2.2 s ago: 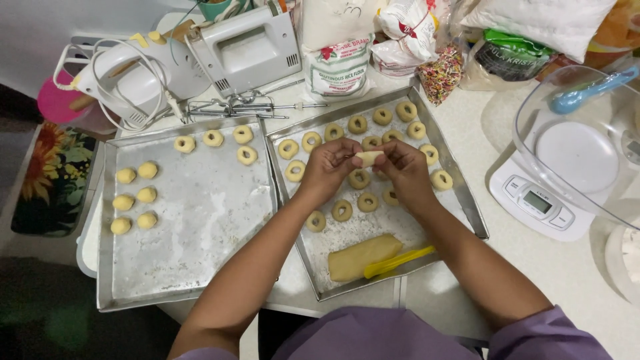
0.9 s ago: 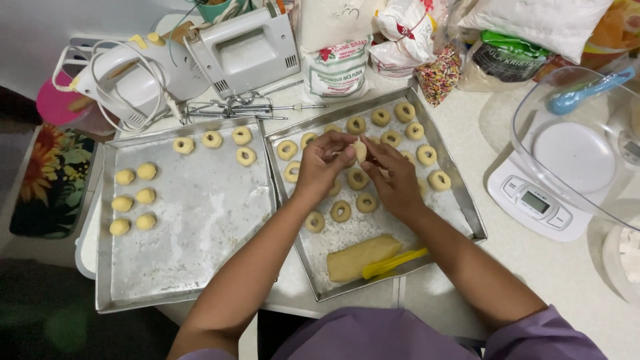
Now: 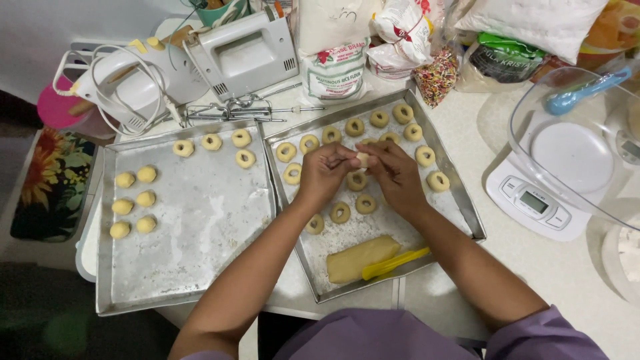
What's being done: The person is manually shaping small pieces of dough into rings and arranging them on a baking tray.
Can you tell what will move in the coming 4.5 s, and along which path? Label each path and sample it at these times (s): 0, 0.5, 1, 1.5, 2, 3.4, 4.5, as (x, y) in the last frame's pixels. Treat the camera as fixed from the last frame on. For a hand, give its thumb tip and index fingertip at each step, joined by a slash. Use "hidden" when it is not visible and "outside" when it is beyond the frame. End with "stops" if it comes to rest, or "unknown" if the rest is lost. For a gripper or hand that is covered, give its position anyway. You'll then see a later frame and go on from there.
left hand: (358, 159)/(357, 155) (363, 159)/(364, 150) (367, 160)/(366, 138) (361, 155)/(356, 146) (355, 153)/(352, 147) (369, 160)/(364, 147) (358, 157)/(360, 158)
right hand: (371, 154)/(359, 145) (373, 155)/(377, 144) (373, 153)/(374, 142) (366, 158)/(365, 146) (359, 163)/(359, 144) (368, 157)/(372, 146) (360, 161)/(363, 146)

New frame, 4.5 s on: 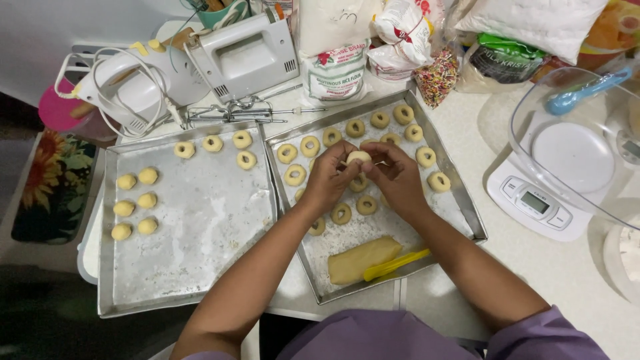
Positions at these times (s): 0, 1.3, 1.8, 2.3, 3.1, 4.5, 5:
small pale yellow dough piece: (358, 159) (364, 164) (375, 167) (371, 166) (366, 165) (362, 155) (362, 162)
left hand: (359, 159)/(361, 160) (360, 157)/(362, 160) (371, 170)/(374, 170) (364, 162)/(371, 165) (359, 154)/(361, 167) (359, 154)/(361, 161) (354, 153)/(360, 159)
right hand: (361, 163)/(364, 147) (379, 155)/(365, 162) (389, 147)/(376, 159) (383, 147)/(373, 158) (365, 161)/(367, 147) (366, 159)/(362, 150) (371, 158)/(360, 159)

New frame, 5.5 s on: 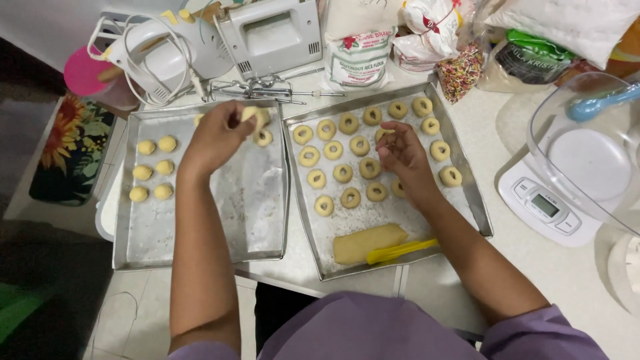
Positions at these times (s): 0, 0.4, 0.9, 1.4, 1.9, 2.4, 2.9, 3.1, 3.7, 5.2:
small pale yellow dough piece: (252, 119) (239, 141) stops
small pale yellow dough piece: (167, 144) (167, 144) (170, 143) (349, 140) (376, 141) (387, 140) (383, 133) stops
left hand: (254, 122)/(247, 124) (238, 146)/(234, 138) (171, 148)/(164, 136) (357, 146)/(344, 128) (376, 146)/(376, 137) (386, 153)/(386, 133) (377, 137)/(373, 132) (380, 145)/(375, 135) (380, 142)/(376, 132) (376, 135)/(376, 127)

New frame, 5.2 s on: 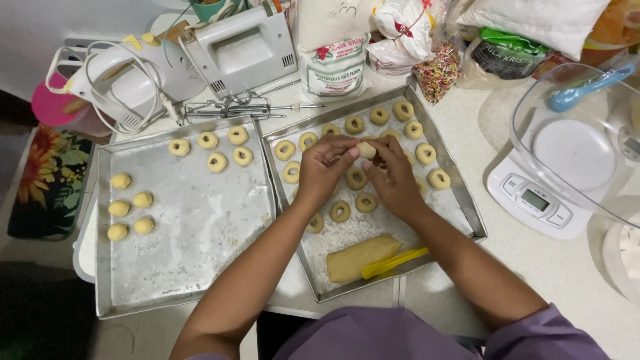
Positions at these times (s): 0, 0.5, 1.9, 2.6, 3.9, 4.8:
left hand: (358, 149)/(357, 140) (364, 157)/(362, 148) (364, 157)/(361, 142) (367, 162)/(366, 138) (366, 154)/(362, 146) (361, 154)/(369, 156)
right hand: (363, 159)/(358, 143) (378, 150)/(376, 145) (364, 165)/(369, 126) (372, 155)/(375, 138) (367, 160)/(370, 140) (369, 160)/(367, 152)

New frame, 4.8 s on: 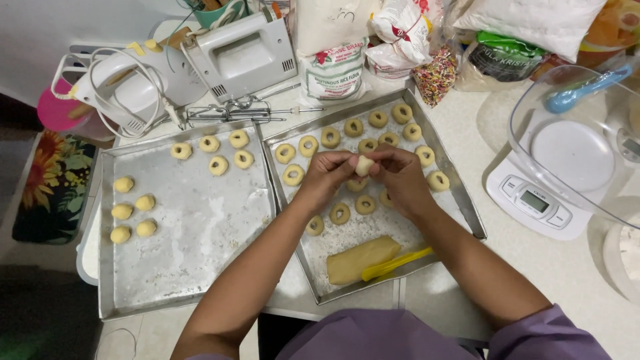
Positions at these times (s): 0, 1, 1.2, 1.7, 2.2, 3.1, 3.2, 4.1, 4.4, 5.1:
small pale yellow dough piece: (364, 165) (363, 154) (363, 155) (352, 159) (359, 157) (365, 152) (363, 154) (234, 153) (192, 170) (192, 172)
small pale yellow dough piece: (145, 203) (145, 203) (145, 203) (145, 203) (145, 203) (145, 203) (145, 203) (145, 203) (145, 203) (148, 185)
left hand: (358, 157)/(366, 158) (367, 160)/(363, 145) (369, 161)/(368, 151) (351, 161)/(355, 156) (361, 157)/(368, 157) (364, 158)/(367, 156) (359, 154)/(364, 152) (226, 146)/(230, 148) (180, 164)/(185, 167) (146, 184)/(141, 179)
right hand: (366, 163)/(364, 155) (363, 161)/(367, 143) (364, 161)/(367, 146) (365, 158)/(368, 143) (364, 157)/(365, 143) (374, 146)/(366, 160) (371, 151)/(365, 165) (376, 148)/(377, 132) (375, 151)/(376, 134) (377, 151)/(377, 137)

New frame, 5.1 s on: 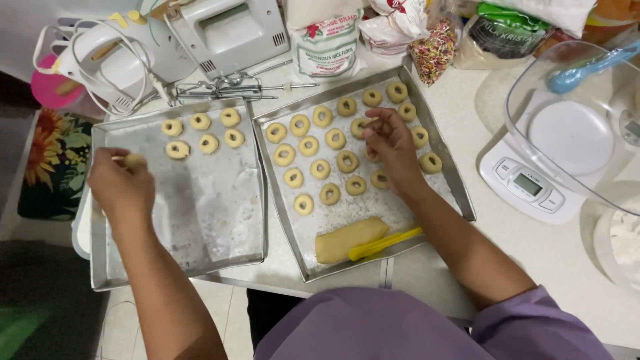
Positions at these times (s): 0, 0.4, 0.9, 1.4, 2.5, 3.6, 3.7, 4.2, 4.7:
small pale yellow dough piece: (134, 162) (355, 117) (358, 131) (354, 128) (367, 129) (365, 139) (365, 135) (367, 131) (359, 131)
left hand: (133, 161)/(128, 156) (359, 120)/(350, 107) (357, 133)/(352, 127) (351, 126)/(346, 122) (361, 137)/(364, 128) (359, 134)/(360, 126) (359, 133)/(360, 121) (364, 135)/(362, 126) (357, 126)/(357, 118)
right hand: (367, 130)/(367, 116) (392, 115)/(368, 114) (357, 134)/(360, 121) (350, 142)/(355, 117) (370, 124)/(363, 117) (374, 127)/(373, 124) (374, 124)/(375, 122) (362, 134)/(362, 125) (370, 125)/(363, 111)

